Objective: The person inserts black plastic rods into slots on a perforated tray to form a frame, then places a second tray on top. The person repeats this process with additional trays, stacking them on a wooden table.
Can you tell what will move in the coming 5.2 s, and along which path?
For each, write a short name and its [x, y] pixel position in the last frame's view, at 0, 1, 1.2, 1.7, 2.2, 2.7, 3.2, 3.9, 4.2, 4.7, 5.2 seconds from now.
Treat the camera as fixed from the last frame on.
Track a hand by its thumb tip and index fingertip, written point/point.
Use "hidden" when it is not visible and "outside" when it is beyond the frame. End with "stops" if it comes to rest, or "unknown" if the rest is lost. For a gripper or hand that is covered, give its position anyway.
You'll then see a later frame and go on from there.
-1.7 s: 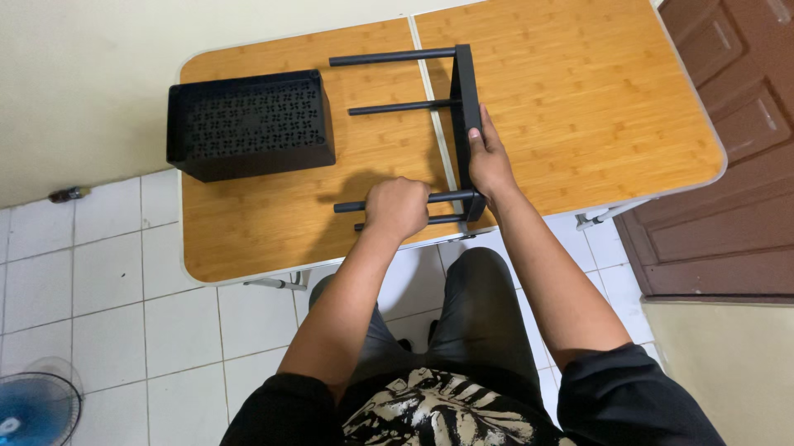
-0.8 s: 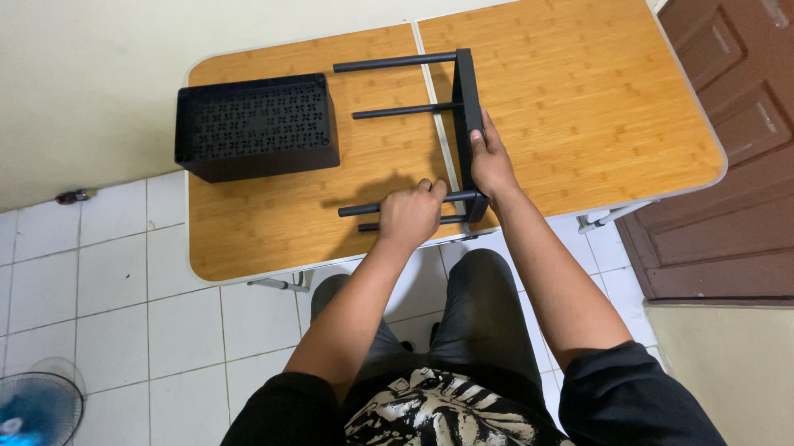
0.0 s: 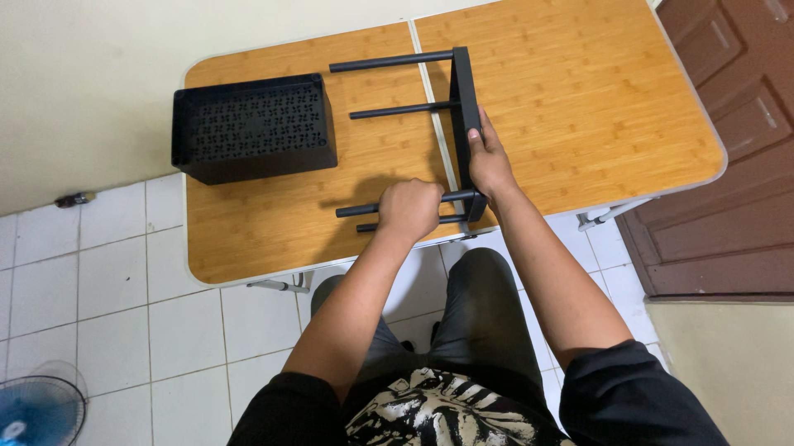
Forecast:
left hand: [426, 207]/[436, 203] [431, 204]/[434, 192] [447, 217]/[449, 192] [439, 198]/[440, 198] [438, 204]/[445, 201] [440, 211]/[447, 188] [431, 203]/[437, 197] [449, 203]/[440, 187] [449, 202]/[439, 192] [449, 200]/[438, 200] [452, 194]/[442, 203]
right hand: [472, 131]/[479, 106] [474, 130]/[478, 107] [473, 129]/[477, 105] [472, 130]/[476, 106] [472, 130]/[477, 106] [476, 130]/[480, 107] [472, 131]/[478, 106] [473, 130]/[486, 103] [473, 131]/[482, 102] [472, 134]/[476, 104] [483, 166]/[462, 150]

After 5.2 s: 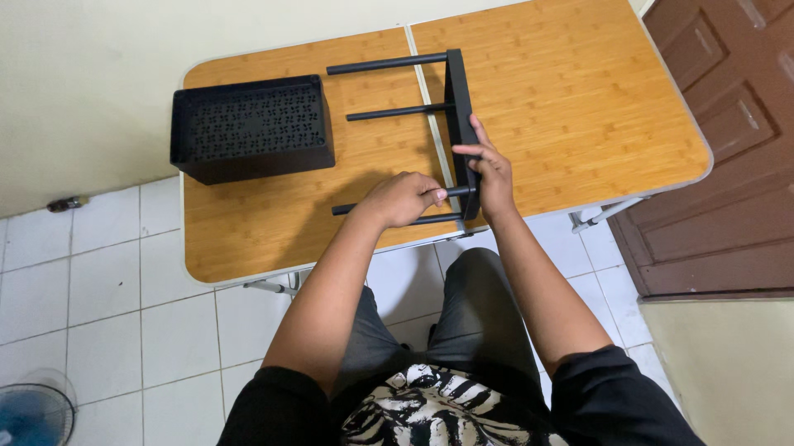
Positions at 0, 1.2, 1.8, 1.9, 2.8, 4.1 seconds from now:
left hand: [445, 195]/[436, 204] [438, 208]/[445, 205] [454, 206]/[450, 187] [447, 204]/[441, 189] [432, 203]/[424, 197] [427, 218]/[419, 192]

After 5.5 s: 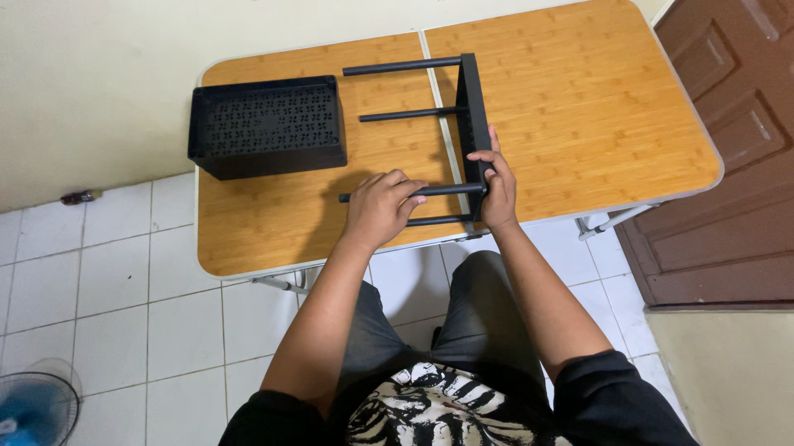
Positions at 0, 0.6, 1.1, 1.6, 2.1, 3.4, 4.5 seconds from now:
black plastic rod: [412, 192] [403, 185] [407, 162] [369, 179] [283, 194] [257, 147] hidden
left hand: [425, 200]/[424, 186] [407, 193]/[415, 175] [355, 180]/[347, 164] [304, 200]/[298, 189] [204, 207]/[187, 193] [211, 161]/[188, 147] [265, 153]/[242, 119]
right hand: [491, 175]/[470, 161] [465, 170]/[464, 169] [475, 156]/[480, 143] [452, 165]/[457, 146] [363, 192]/[368, 175] [317, 144]/[309, 134] [368, 125]/[365, 112]

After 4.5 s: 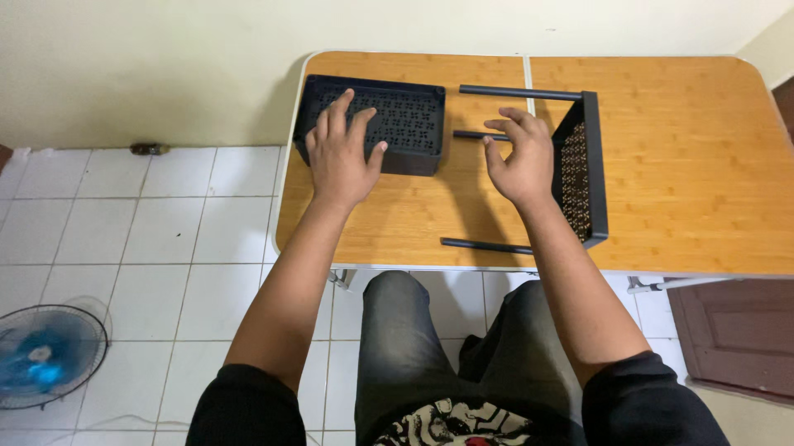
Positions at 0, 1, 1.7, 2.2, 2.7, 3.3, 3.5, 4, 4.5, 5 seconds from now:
black perforated tray with rods attached: [578, 171] [569, 173] [586, 191] [596, 172] [581, 179] [580, 173] stops
black plastic rod: [499, 247] [487, 238] [499, 258] [506, 221] [511, 164] [516, 177] [517, 177] [520, 174] [518, 178] [506, 180]
left hand: [381, 148]/[370, 110] [487, 253]/[494, 234] [498, 275]/[509, 259] [508, 238]/[520, 221] [507, 186]/[537, 161] [573, 194]/[569, 179] [575, 191]/[571, 177] [574, 186]/[572, 179] [572, 187]/[570, 184] [550, 202]/[572, 178]
right hand: [489, 140]/[490, 127] [552, 240]/[571, 227] [588, 252]/[620, 226] [613, 188]/[660, 145] [614, 137]/[616, 99] [625, 128]/[619, 99] [626, 128]/[620, 99] [631, 128]/[625, 99] [626, 128]/[621, 98] [620, 130]/[615, 99]

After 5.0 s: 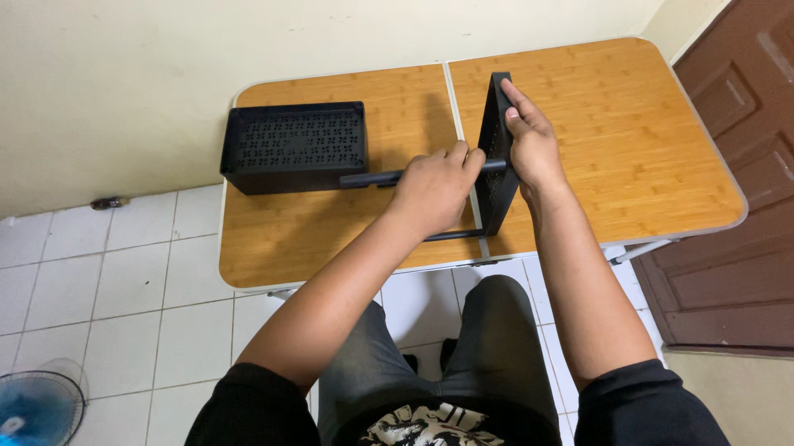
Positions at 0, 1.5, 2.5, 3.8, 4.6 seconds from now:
left hand: [456, 188]/[470, 162] [450, 182]/[461, 185] [466, 173]/[480, 160] [469, 178]/[464, 149] [447, 178]/[460, 172]

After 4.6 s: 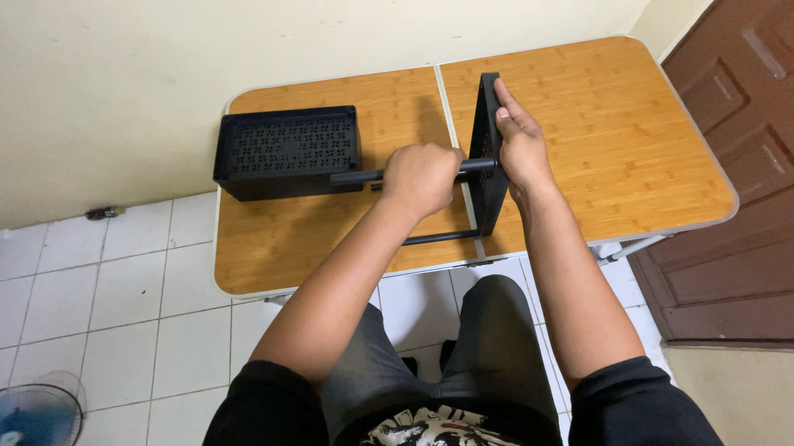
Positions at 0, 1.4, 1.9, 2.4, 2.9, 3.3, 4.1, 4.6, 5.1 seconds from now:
left hand: [437, 180]/[449, 174] [448, 179]/[458, 156] [442, 181]/[443, 171] [437, 187]/[446, 183] [457, 185]/[464, 158] [451, 179]/[458, 167] [448, 187]/[458, 187] [466, 200]/[472, 161] [456, 184]/[468, 169]

